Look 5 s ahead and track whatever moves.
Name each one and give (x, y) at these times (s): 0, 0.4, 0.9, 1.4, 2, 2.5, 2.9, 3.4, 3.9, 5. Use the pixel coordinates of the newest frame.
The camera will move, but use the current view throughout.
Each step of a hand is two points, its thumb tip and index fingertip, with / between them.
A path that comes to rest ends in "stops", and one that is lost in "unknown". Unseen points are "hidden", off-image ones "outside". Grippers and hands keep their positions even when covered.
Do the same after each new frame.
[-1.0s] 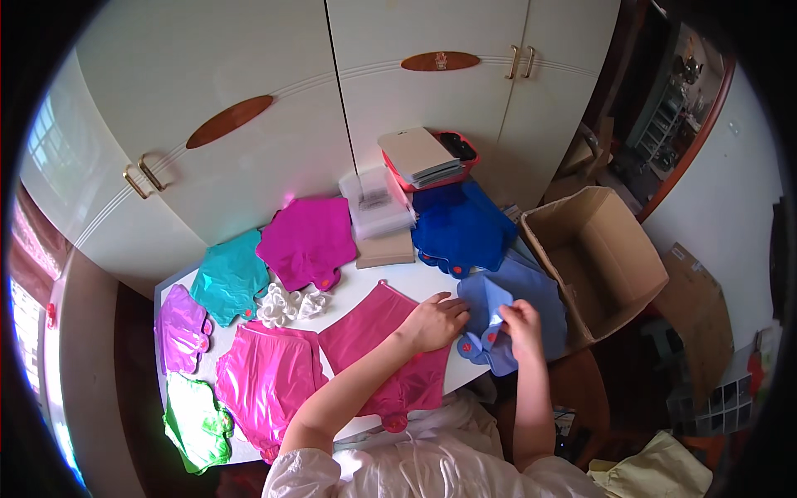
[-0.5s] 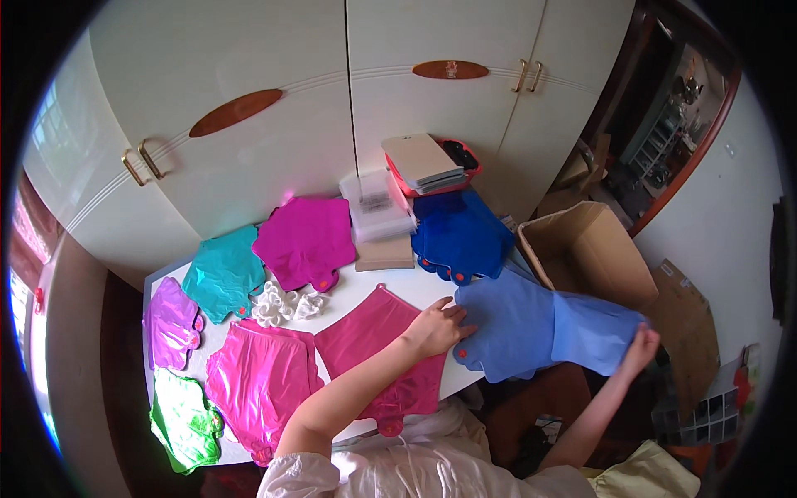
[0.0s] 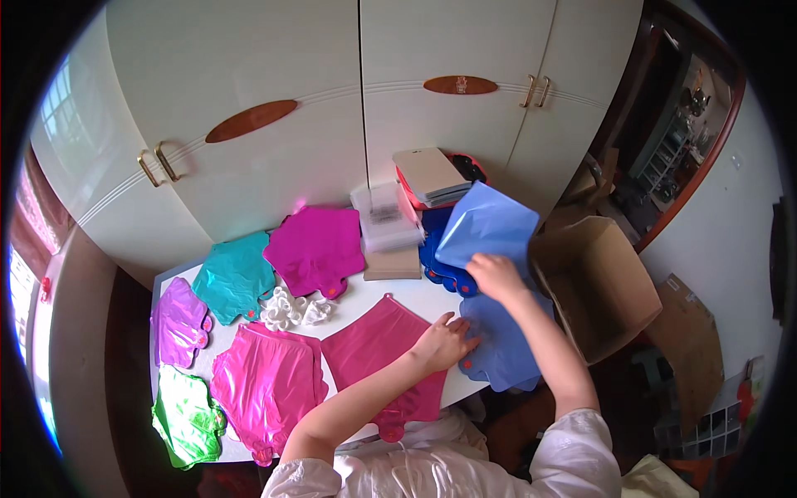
bunch of flat foil balloons with a light blue one on top: (489, 228) (473, 239) (474, 242) (477, 235) (569, 234) (404, 147) (328, 242) (321, 245) (322, 235) (234, 218)
left hand: (464, 349)/(478, 338) (454, 342)/(461, 330) (431, 314)/(432, 305) (441, 284)/(445, 264) (440, 290)/(444, 273) (378, 292)/(374, 267) (283, 300)/(275, 283) (296, 297)/(291, 282) (301, 288)/(298, 285) (264, 304)/(256, 296)
right hand: (479, 271)/(479, 270) (447, 279)/(452, 274) (442, 266)/(445, 263) (454, 252)/(457, 256) (602, 212)/(606, 212) (361, 210)/(362, 209) (310, 288)/(314, 283) (310, 283)/(311, 279) (312, 267)/(318, 268) (234, 276)/(235, 273)

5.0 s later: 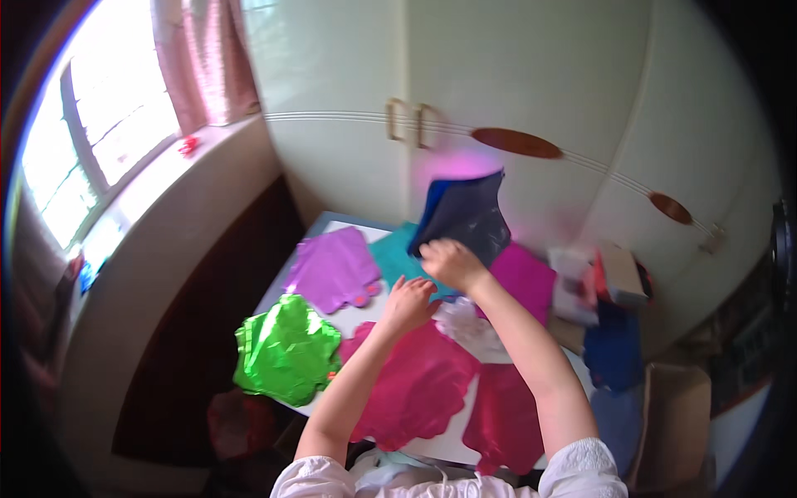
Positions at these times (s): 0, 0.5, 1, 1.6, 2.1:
bunch of flat foil balloons with a light blue one on top: (463, 217) (434, 259) (432, 253) (499, 208) (423, 186)
left hand: (439, 304)/(433, 292) (390, 307)/(385, 297) (404, 296)/(403, 278) (405, 305)/(412, 289) (370, 305)/(368, 283)
right hand: (433, 266)/(435, 264) (412, 297)/(416, 293) (409, 287)/(419, 284) (540, 201)/(541, 206) (386, 240)/(388, 240)

